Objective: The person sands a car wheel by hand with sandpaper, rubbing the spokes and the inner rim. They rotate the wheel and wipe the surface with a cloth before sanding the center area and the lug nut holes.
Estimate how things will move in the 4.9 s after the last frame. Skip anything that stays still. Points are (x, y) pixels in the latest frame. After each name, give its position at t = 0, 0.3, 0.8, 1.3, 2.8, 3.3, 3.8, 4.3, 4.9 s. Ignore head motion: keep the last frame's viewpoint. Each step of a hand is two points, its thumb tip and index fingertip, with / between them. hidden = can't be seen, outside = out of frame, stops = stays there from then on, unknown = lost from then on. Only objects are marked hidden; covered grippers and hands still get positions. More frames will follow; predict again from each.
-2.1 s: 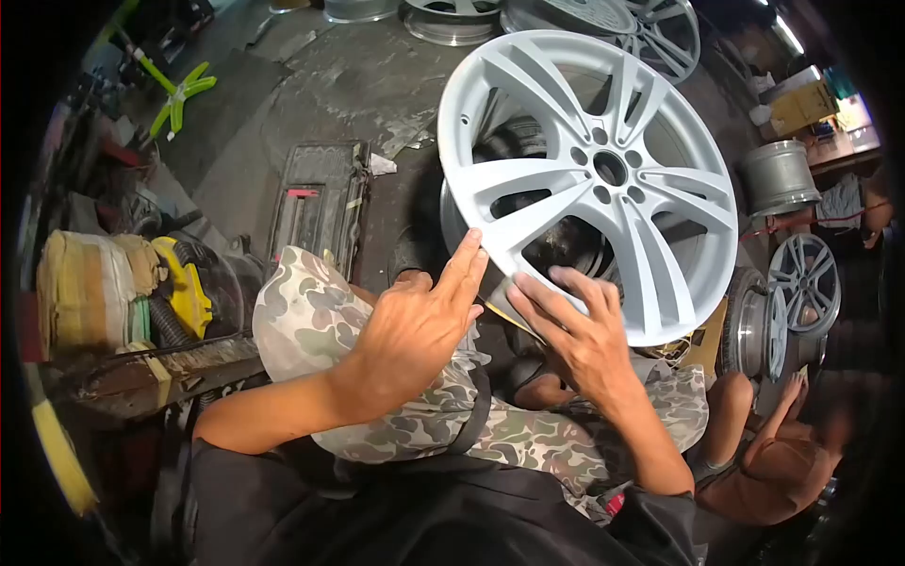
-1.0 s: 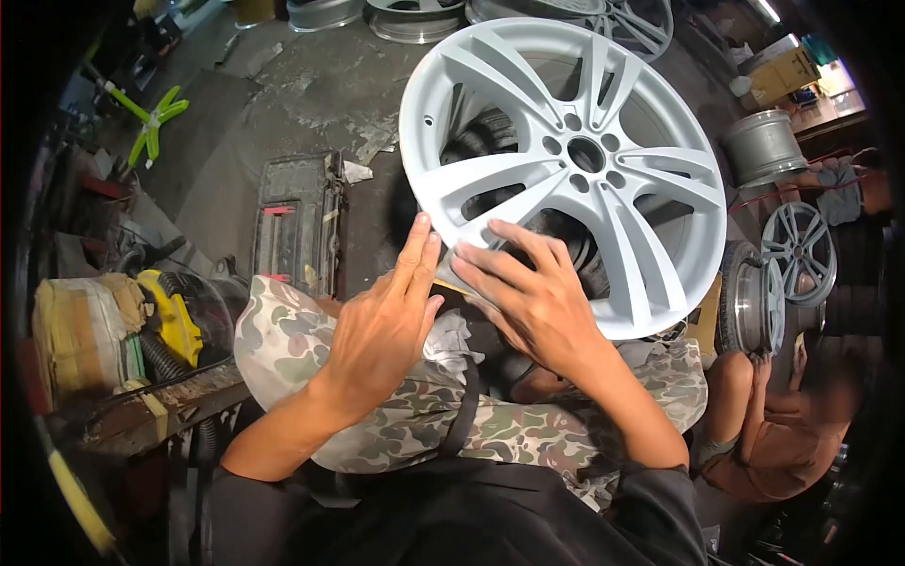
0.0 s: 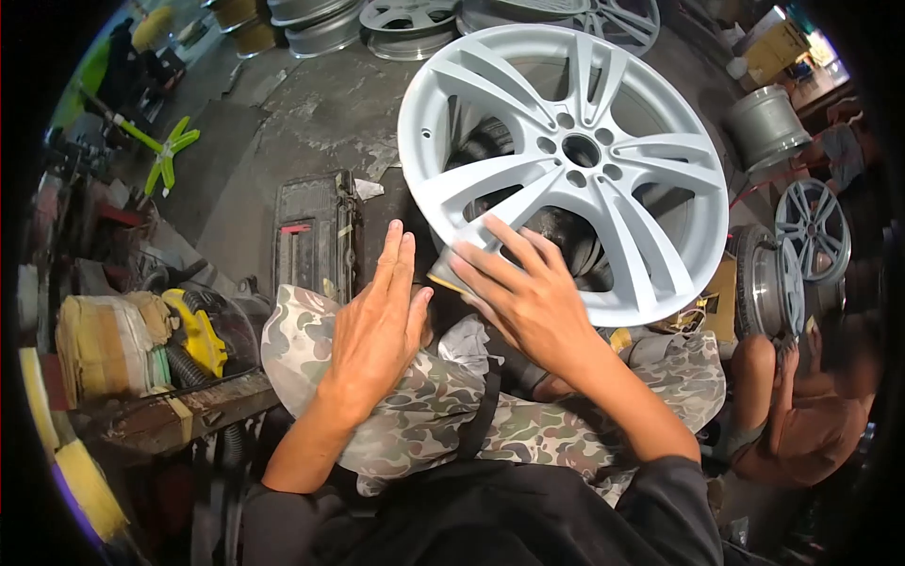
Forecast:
folded piece of sandpaper: (451, 272) (421, 241) (478, 284) (648, 314) (577, 352) (569, 383) (580, 377) (601, 370) (598, 302)
left hand: (421, 294)/(408, 235) (415, 284)/(395, 230) (424, 291)/(415, 240) (454, 294)/(461, 242) (564, 315)/(593, 273) (546, 384)/(541, 369) (579, 369)/(564, 355) (595, 361)/(583, 352) (556, 300)/(550, 279)
right hand: (481, 304)/(464, 262) (460, 266)/(432, 230) (500, 322)/(485, 277) (650, 336)/(645, 307) (588, 367)/(590, 340) (570, 388)/(581, 375) (587, 386)/(599, 374) (627, 380)/(601, 366) (616, 309)/(616, 317)

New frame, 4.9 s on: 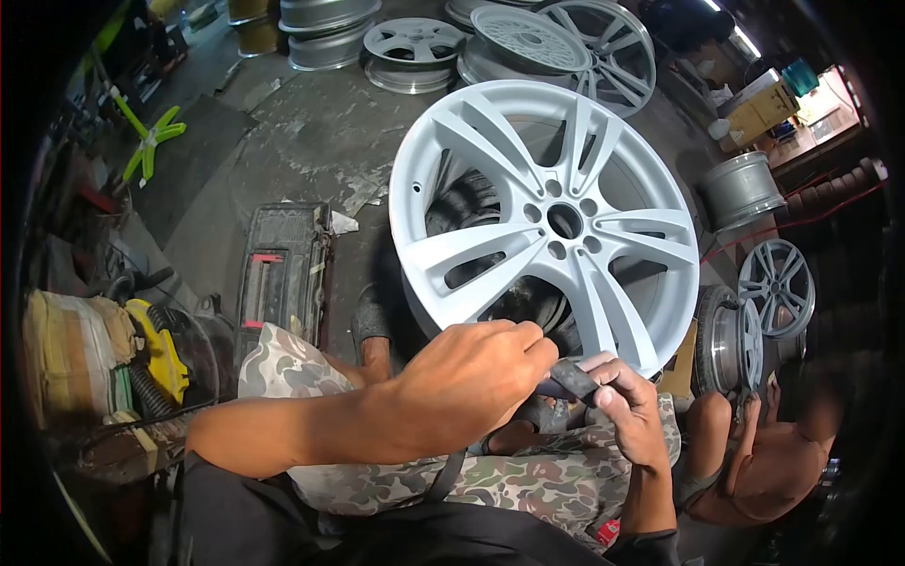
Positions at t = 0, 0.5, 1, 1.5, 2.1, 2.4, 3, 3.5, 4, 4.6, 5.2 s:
folded piece of sandpaper: (571, 381) (573, 210) (490, 146) (475, 129) (475, 130) (470, 133) (472, 138) (484, 147) (483, 143) (467, 135) (511, 168)
left hand: (537, 384)/(533, 366) (573, 423)/(570, 400) (595, 434)/(580, 404) (585, 421)/(566, 406) (580, 430)/(564, 413) (577, 426)/(562, 409) (568, 420)/(551, 406) (562, 435)/(543, 405) (558, 431)/(541, 403) (556, 422)/(549, 406) (556, 417)/(541, 404)
right hand: (588, 389)/(586, 394) (559, 223)/(565, 214) (472, 151)/(500, 152) (454, 133)/(482, 136) (460, 135)/(486, 136) (459, 139)/(483, 140) (456, 141)/(479, 139) (467, 151)/(492, 149) (464, 146)/(492, 146) (451, 140)/(479, 138) (491, 172)/(514, 161)

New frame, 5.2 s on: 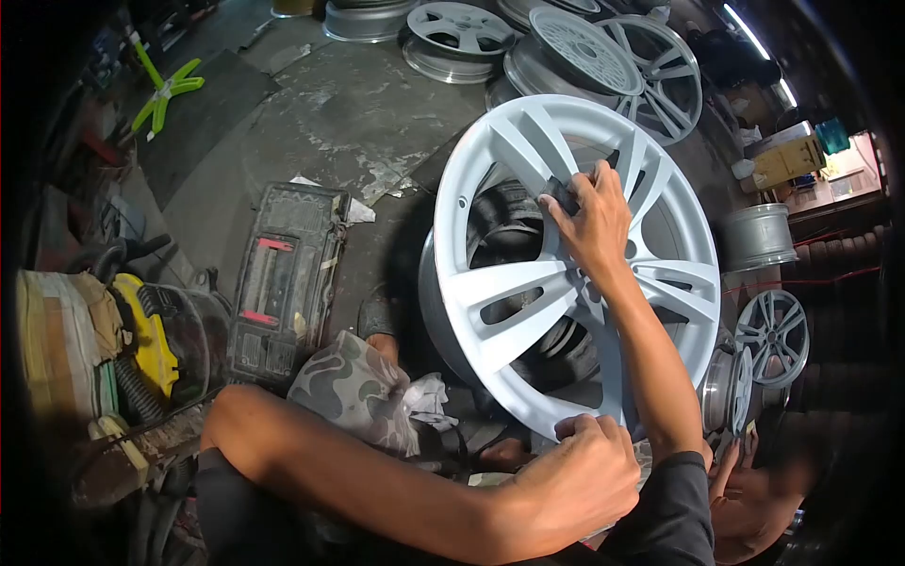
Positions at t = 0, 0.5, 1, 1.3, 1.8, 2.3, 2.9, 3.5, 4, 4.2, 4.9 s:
folded piece of sandpaper: (564, 198) (551, 188) (537, 147) (546, 160) (543, 170) (533, 155) (541, 170) (545, 171) (567, 187) (663, 265) (723, 375)
left hand: (582, 478)/(571, 465) (576, 489)/(567, 475) (573, 490)/(565, 473) (572, 487)/(564, 471) (574, 485)/(564, 471) (580, 488)/(571, 475) (593, 514)/(580, 489) (590, 497)/(578, 468) (555, 469)/(553, 446) (523, 438)/(523, 420) (554, 187)/(505, 139)
right hand: (542, 198)/(569, 191) (536, 194)/(559, 186) (518, 157)/(550, 157) (527, 166)/(554, 166) (526, 174)/(546, 168) (515, 162)/(538, 158) (525, 175)/(547, 168) (527, 178)/(550, 173) (548, 195)/(574, 186) (645, 267)/(676, 275) (717, 360)/(730, 382)

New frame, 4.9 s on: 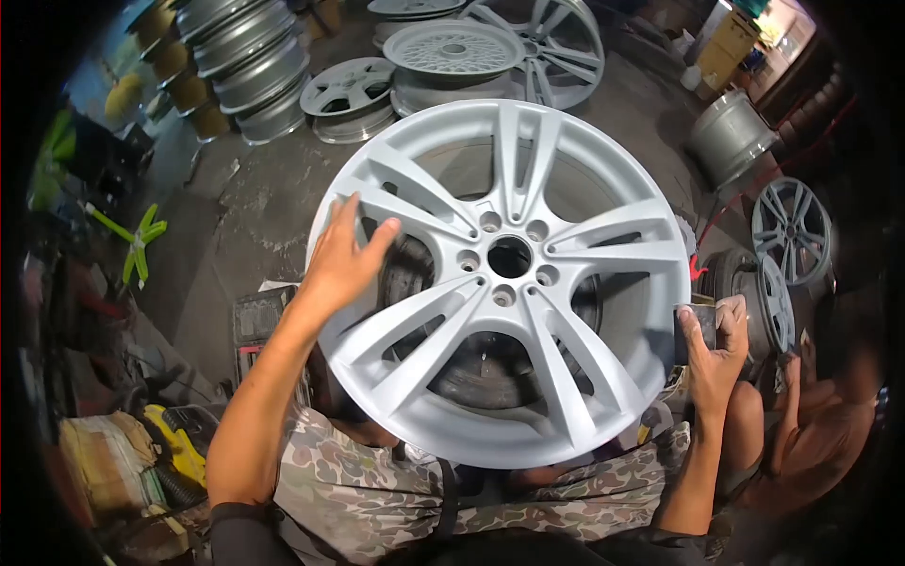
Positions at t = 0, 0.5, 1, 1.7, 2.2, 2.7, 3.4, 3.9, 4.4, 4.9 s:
folded piece of sandpaper: (700, 325) (732, 362) (739, 351) (716, 327) (691, 334) (702, 320) (498, 467) (516, 467) (485, 464) (477, 462)
pale grey twin-spoke car wheel: (506, 262) (506, 262) (514, 269) (526, 290) (519, 286) (512, 288) (505, 263) stops
left hand: (393, 222)/(352, 197) (446, 245)/(406, 211) (465, 342)/(408, 306) (523, 436)/(499, 412) (492, 480)/(451, 457) (528, 494)/(493, 476) (447, 363)/(406, 303) (412, 352)/(375, 333) (390, 345)/(362, 330) (350, 330)/(342, 315)
right hand: (685, 311)/(713, 331) (726, 345)/(742, 366) (730, 349)/(735, 364) (737, 337)/(737, 323) (706, 339)/(699, 328) (722, 330)/(715, 324) (517, 484)/(523, 471) (512, 467)/(507, 449) (496, 475)/(486, 453) (488, 483)/(476, 459)

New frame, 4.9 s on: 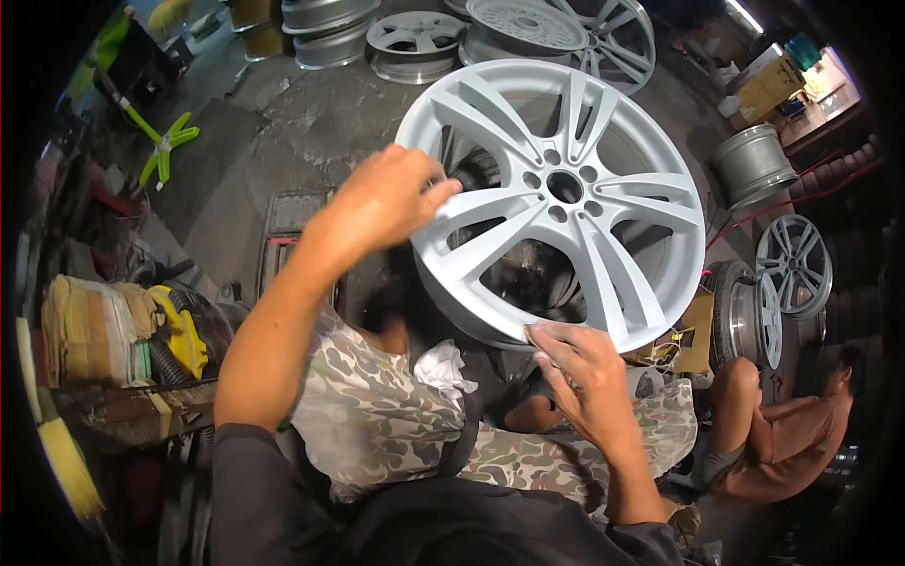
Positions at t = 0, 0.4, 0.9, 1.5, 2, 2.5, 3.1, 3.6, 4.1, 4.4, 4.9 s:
folded piece of sandpaper: (536, 337) (556, 352) (588, 360) hidden hidden hidden hidden hidden hidden hidden hidden
left hand: (452, 187)/(437, 182) (459, 227)/(447, 220) (510, 325)/(516, 306) (523, 362)/(548, 325) (467, 367)/(481, 307) (451, 350)/(451, 290) (549, 418)/(565, 370) (544, 410)/(559, 370) (568, 419)/(572, 382) (572, 453)/(591, 425) (517, 357)/(532, 316)
right hand: (541, 361)/(537, 332) (549, 384)/(550, 346) (565, 387)/(576, 355) (519, 406)/(520, 385) (508, 392)/(506, 375) (507, 389)/(505, 376) (481, 366)/(484, 364) (503, 372)/(511, 372) (499, 377)/(509, 373) (487, 371)/(496, 365) (500, 373)/(509, 372)

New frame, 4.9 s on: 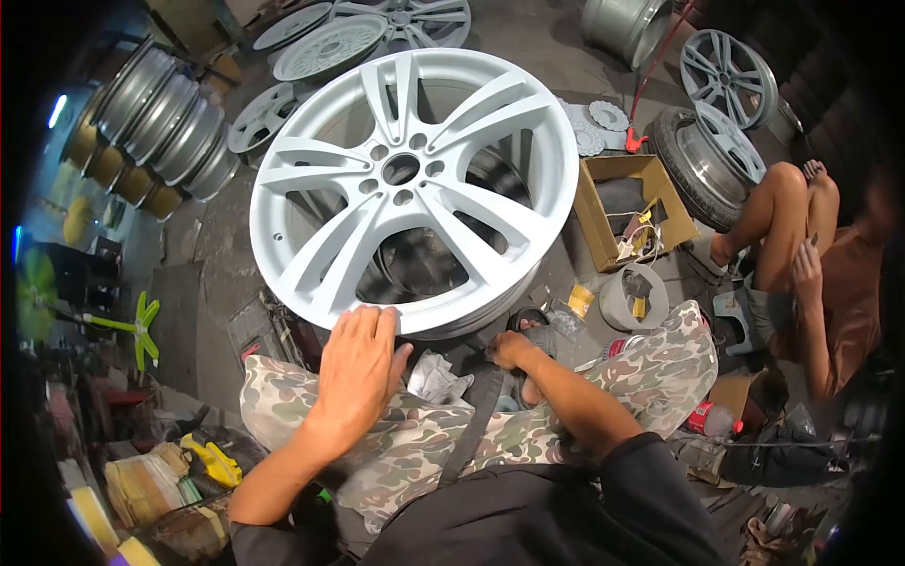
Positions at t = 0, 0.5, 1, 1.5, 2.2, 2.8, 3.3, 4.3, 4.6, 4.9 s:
folded piece of sandpaper: hidden hidden hidden hidden hidden (340, 325) (413, 210) (413, 203) (388, 216) (410, 221)
pale grey twin-spoke car wheel: (402, 174) (402, 174) (402, 174) (405, 182) (400, 180) (394, 180) (384, 185) stops
left hand: (408, 353)/(396, 311) (415, 346)/(390, 326) (359, 248)/(328, 228) (354, 281)/(311, 242) (280, 212)/(278, 214) (247, 223)/(249, 233) (239, 232)/(238, 239) (257, 247)/(254, 251) (265, 248)/(262, 250) (269, 249)/(265, 250)
right hand: (485, 355)/(497, 349) (481, 357)/(494, 348) (480, 359)/(488, 349) (462, 377)/(473, 371) (471, 369)/(473, 361) (345, 332)/(350, 322) (421, 225)/(414, 208) (418, 210)/(424, 207) (395, 223)/(405, 220) (411, 234)/(416, 220)

